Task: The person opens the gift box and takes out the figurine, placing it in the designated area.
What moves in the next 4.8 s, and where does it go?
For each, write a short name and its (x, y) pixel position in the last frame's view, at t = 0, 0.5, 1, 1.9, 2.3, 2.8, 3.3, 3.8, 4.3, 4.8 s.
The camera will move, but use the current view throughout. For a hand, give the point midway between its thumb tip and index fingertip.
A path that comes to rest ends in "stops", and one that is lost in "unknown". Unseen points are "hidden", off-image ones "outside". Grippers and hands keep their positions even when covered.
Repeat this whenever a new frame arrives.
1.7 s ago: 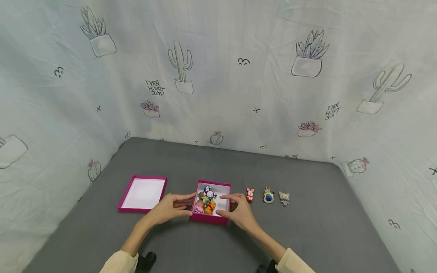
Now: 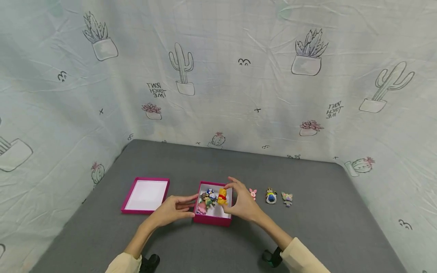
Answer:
yellow Winnie the Pooh figurine: (223, 197) (230, 189) (228, 196) (288, 191) (303, 193) (311, 200) (305, 199) stops
right hand: (220, 199) (226, 191) (222, 198) (283, 193) (299, 196) (307, 201) (301, 200) stops

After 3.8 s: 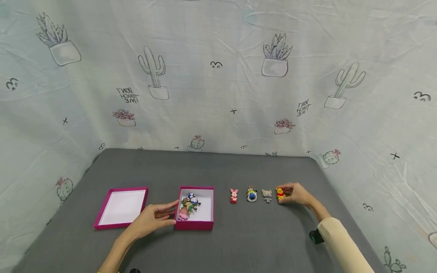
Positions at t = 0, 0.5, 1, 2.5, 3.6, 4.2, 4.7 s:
white and blue dog figurine: (193, 199) (193, 199) (193, 199) (193, 201) (201, 214) (200, 213) (206, 188)
right hand: (277, 197) (277, 196) (277, 194) (192, 202) (198, 201) (201, 209) (210, 187)

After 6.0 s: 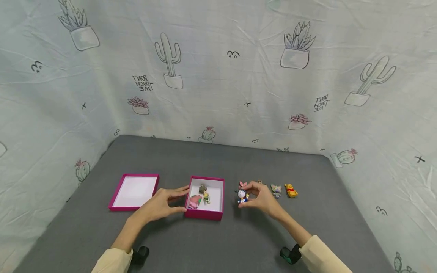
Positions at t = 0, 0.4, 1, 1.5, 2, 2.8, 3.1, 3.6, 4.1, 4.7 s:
white and blue dog figurine: (243, 196) (245, 209) (245, 206) (245, 206) (244, 206) (240, 210) stops
right hand: (239, 201) (241, 214) (239, 210) (242, 211) (241, 212) (233, 190) (218, 192) (204, 197) stops

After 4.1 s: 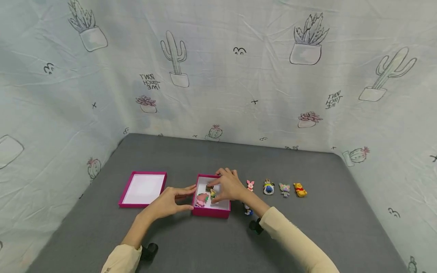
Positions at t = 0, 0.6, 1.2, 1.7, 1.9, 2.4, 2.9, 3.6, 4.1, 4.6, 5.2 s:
green and yellow figurine with brown head: (212, 192) (213, 190) (216, 190) (222, 180) (225, 177) (236, 176) (249, 180) (263, 205) (265, 211) (270, 205) (270, 205)
right hand: (206, 196) (208, 194) (211, 195) (217, 181) (222, 178) (233, 178) (243, 181) (257, 206) (260, 213) (265, 206) (266, 207)

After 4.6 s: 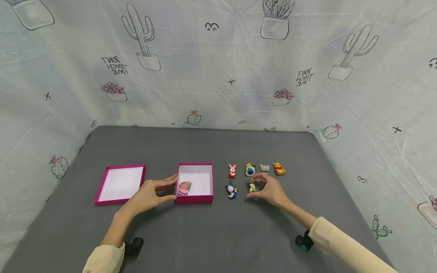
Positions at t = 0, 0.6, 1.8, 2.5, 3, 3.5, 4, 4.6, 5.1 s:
right hand: (248, 189) (249, 190) (251, 189) (236, 169) (257, 190) (250, 191) stops

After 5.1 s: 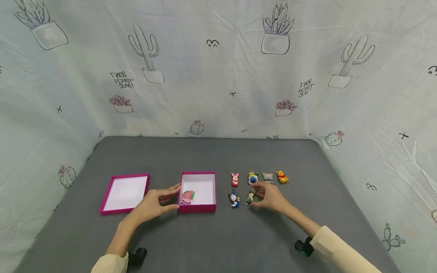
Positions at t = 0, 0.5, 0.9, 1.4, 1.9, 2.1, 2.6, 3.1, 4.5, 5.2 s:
pink figurine with blue details: (186, 201) (186, 201) (186, 201) (186, 201) (186, 201) (186, 201) (186, 201) (187, 201) (206, 197) (193, 182)
right hand: (250, 197) (256, 196) (256, 196) (258, 196) (224, 178) (211, 183) (193, 193) (185, 202) (197, 196) (192, 176)

